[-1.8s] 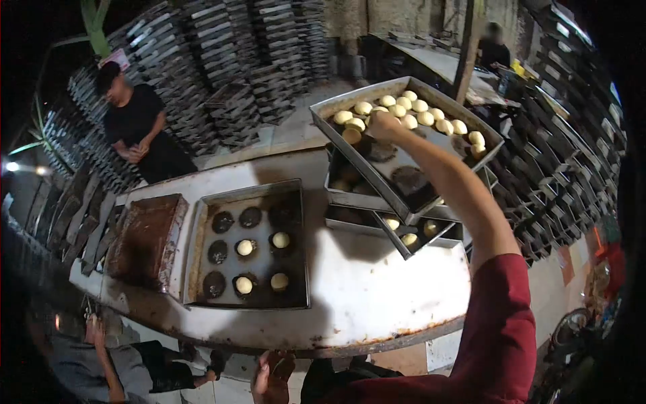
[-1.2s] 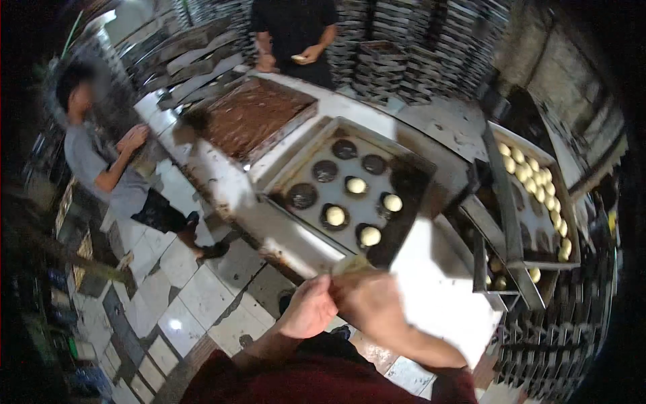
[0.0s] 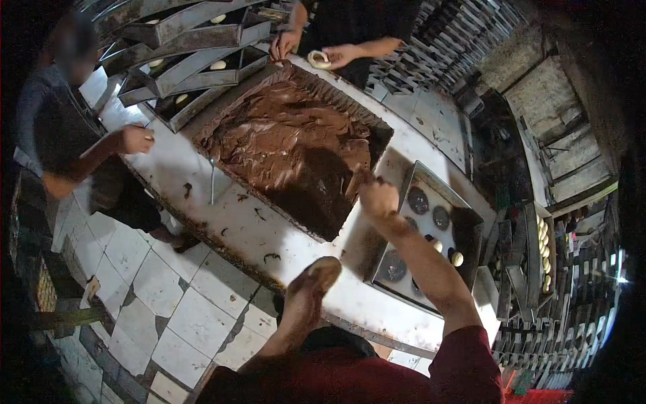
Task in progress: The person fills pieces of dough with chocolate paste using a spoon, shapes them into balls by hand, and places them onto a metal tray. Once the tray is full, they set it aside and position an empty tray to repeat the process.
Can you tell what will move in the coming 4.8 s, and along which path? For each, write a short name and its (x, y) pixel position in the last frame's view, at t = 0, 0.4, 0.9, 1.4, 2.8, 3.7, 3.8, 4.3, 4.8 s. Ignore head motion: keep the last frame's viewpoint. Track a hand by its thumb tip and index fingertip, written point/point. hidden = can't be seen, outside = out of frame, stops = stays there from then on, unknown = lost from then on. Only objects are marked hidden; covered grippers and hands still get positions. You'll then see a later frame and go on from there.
metal spoon: (357, 182) (335, 228) (338, 242) (338, 262) stops
pale dough ball: (325, 269) (320, 234) (309, 257) (378, 331) outside (452, 347) (449, 343) (444, 297) (400, 264)
left hand: (321, 272)/(327, 263) (298, 235)/(316, 224) (301, 268)/(290, 235) (374, 334)/(380, 316) outside (456, 350)/(457, 342) (458, 346)/(462, 338) (448, 311)/(445, 299) (407, 333)/(398, 300)
right hand: (366, 193)/(367, 195) (346, 247)/(347, 233) (342, 268)/(344, 254) (389, 352)/(396, 343) outside (462, 355)/(468, 352) (464, 344)/(465, 340) (453, 289)/(456, 281) (407, 265)/(412, 255)

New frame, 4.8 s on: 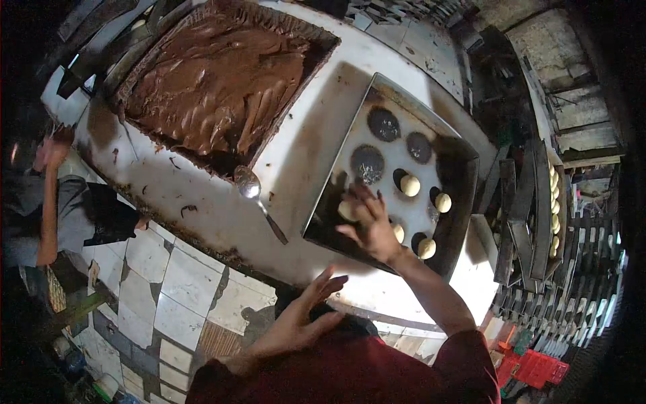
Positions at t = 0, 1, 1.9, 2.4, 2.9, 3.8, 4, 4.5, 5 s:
metal spoon: (262, 206) (262, 206) (262, 206) (260, 196) (301, 77) (233, 195) (258, 185) (268, 202) (268, 202)
pale dough ball: hidden (551, 202) (423, 344) (232, 305) (227, 276) (154, 227) (120, 246) (233, 311) (391, 376)
left hand: (338, 318)/(331, 266) (420, 358)/(419, 341) (415, 343)/(416, 328) (229, 311)/(230, 289) (212, 284)/(233, 261) (128, 233)/(149, 217) (103, 262)/(110, 252) (221, 318)/(228, 270) (390, 381)/(399, 365)
right hand: (353, 213)/(360, 199) (553, 207)/(553, 205) (420, 376)/(423, 372) (264, 213)/(273, 205) (304, 91)/(304, 88) (243, 218)/(223, 208) (262, 225)/(251, 197) (233, 289)/(234, 284) (398, 377)/(405, 369)

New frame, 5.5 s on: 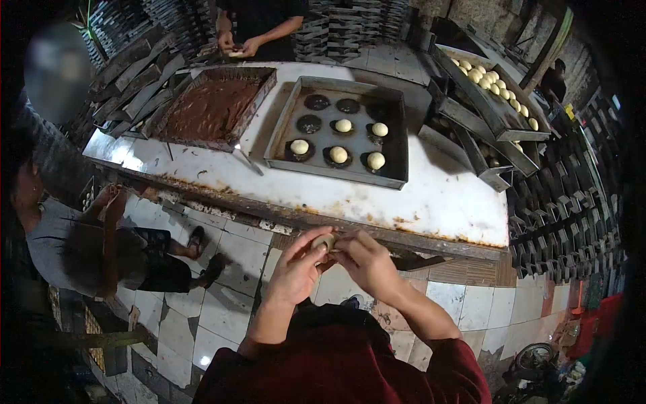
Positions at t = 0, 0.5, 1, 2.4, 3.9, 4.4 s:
pale dough ball: (323, 243) (277, 242) (329, 238) (327, 164) (356, 139) (329, 96)
left hand: (321, 243)/(327, 227) (266, 239)/(274, 222) (322, 228)/(326, 221) (319, 151)/(329, 148) (359, 121)/(358, 114) (300, 117)/(327, 127)
right hand: (336, 258)/(340, 243) (277, 264)/(275, 244) (329, 257)/(332, 242) (326, 166)/(334, 150) (364, 146)/(374, 138) (317, 92)/(323, 80)

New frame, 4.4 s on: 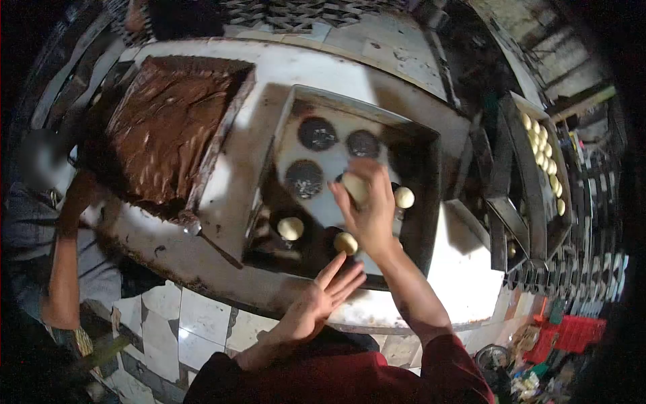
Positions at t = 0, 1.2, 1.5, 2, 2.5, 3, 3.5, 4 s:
metal spoon: (213, 244) (213, 244) (213, 244) (213, 244) (202, 223) (215, 144) (171, 205) (188, 220)
pale dough ball: (354, 188) (304, 178) stops
pale dough ball: hidden (540, 158) (555, 139) (295, 352) (177, 282) (159, 256) (121, 214) (133, 264)
left hand: (311, 283)/(345, 255) (370, 358)/(377, 337) (348, 377)/(351, 355) (298, 351)/(302, 329) (179, 288)/(179, 273) (149, 260)/(164, 246) (107, 218)/(119, 208) (120, 267)/(128, 230)
right hand: (337, 186)/(354, 167) (540, 160)/(539, 158) (555, 135)/(553, 132) (342, 384)/(327, 383) (201, 247)/(196, 233) (206, 151)/(207, 143) (162, 231)/(143, 217) (160, 239)/(168, 239)

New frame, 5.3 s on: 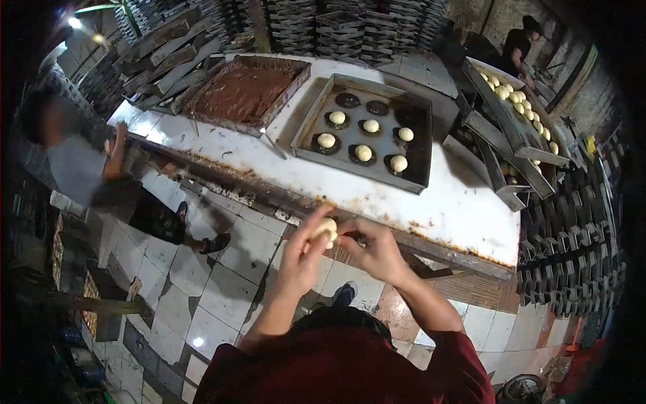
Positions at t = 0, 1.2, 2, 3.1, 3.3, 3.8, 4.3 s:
pale dough ball: (325, 231) (442, 316) (365, 222) (372, 72) (346, 96) stops
left hand: (331, 240)/(335, 216) (438, 314)/(446, 306) (359, 215)/(364, 206) (349, 116)/(376, 130) (330, 123)/(345, 132) (359, 140)/(373, 147) (361, 220)/(376, 212)
right hand: (339, 245)/(340, 233) (438, 337)/(446, 330) (370, 243)/(376, 234) (364, 71)/(371, 61) (341, 100)/(345, 91) (517, 71)/(519, 69) (515, 93)/(516, 98)

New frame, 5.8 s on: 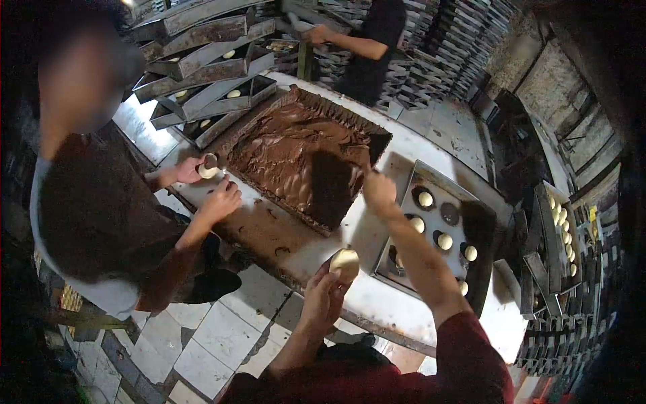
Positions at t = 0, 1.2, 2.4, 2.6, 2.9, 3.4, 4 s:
metal spoon: (367, 165) (342, 236) (354, 259) stops
pale dough ball: (344, 265) (335, 272) (402, 365) (396, 373) (402, 391) (456, 389) (489, 370)
left hand: (338, 271)/(342, 255) (329, 274)/(330, 251) (389, 353)/(402, 348) (384, 366)/(390, 357) (403, 397)/(408, 377) (460, 390)/(465, 381) (488, 363)/(493, 358)
right hand: (366, 179)/(369, 183) (343, 246)/(333, 256) (405, 382)/(411, 383) (403, 383)/(408, 384) (406, 388)/(413, 382) (461, 384)/(465, 381) (487, 380)/(489, 378)

